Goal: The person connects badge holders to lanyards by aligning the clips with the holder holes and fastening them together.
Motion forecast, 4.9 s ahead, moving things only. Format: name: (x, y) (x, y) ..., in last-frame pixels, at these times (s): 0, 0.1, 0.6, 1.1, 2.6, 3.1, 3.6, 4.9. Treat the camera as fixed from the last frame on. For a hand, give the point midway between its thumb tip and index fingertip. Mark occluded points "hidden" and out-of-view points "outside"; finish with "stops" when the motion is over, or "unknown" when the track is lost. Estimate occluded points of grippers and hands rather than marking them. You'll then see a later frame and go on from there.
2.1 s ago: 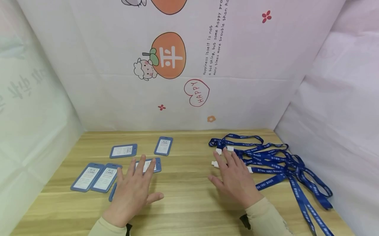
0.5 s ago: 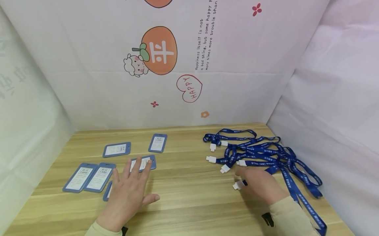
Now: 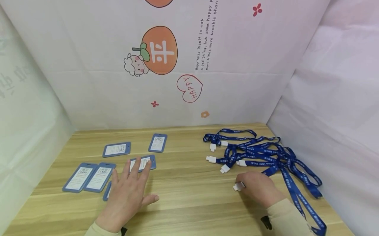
blue lanyard with white clip: (284, 173) (285, 174) (286, 174) (285, 177) (285, 187) (282, 190) stops
blue badge holder: (108, 191) (108, 191) (108, 191) (108, 191) (108, 191) (108, 191) (116, 193) (120, 194)
right hand: (243, 187) (243, 188) (241, 193) (236, 194) (218, 195) (210, 196) (207, 196) (206, 196)

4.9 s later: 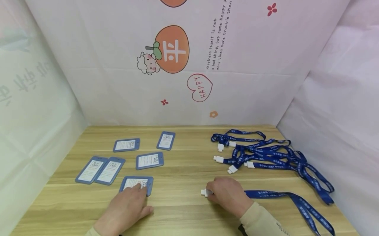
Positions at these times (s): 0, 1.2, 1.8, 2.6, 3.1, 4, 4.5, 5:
blue lanyard with white clip: (290, 194) (289, 194) (289, 194) (287, 194) (286, 195) (283, 195) stops
blue badge holder: (136, 186) (146, 190) (153, 192) (163, 195) (170, 195) (174, 196) (177, 196) (178, 197)
left hand: (153, 200) (152, 191) (159, 195) (169, 198) (176, 197) (180, 197) stops
right hand: (213, 196) (213, 196) (212, 196) (209, 195) (208, 196) (204, 195) (203, 196) (202, 198)

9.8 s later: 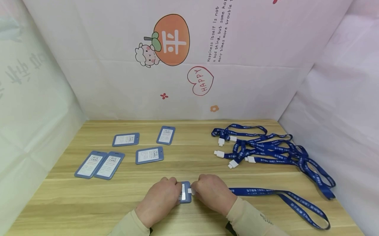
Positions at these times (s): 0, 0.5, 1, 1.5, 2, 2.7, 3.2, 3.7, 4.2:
blue badge holder: (176, 192) (176, 193) (177, 196) (176, 203) (176, 211) (176, 220) (177, 223) stops
left hand: (182, 194) (182, 194) (180, 196) (179, 204) (182, 218) (184, 227) (184, 230) stops
right hand: (198, 191) (198, 192) (200, 196) (201, 202) (202, 211) (202, 221) (202, 226) stops

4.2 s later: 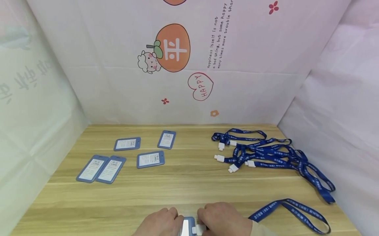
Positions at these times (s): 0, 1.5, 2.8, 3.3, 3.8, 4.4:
blue lanyard with white clip: (281, 201) (275, 213) stops
right hand: (204, 232) (248, 160) (255, 167) (256, 169) (256, 173) (253, 178)

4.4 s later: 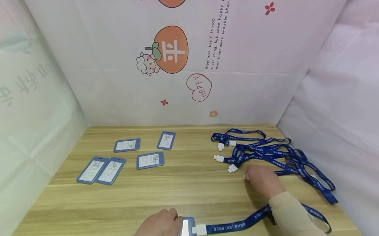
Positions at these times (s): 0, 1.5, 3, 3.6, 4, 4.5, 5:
blue lanyard with white clip: (300, 172) (294, 178) (294, 188) (291, 190) (287, 190) (284, 192) (280, 193)
right hand: (252, 178) (240, 191) (227, 198) (221, 200) (218, 201) (213, 203) (208, 202)

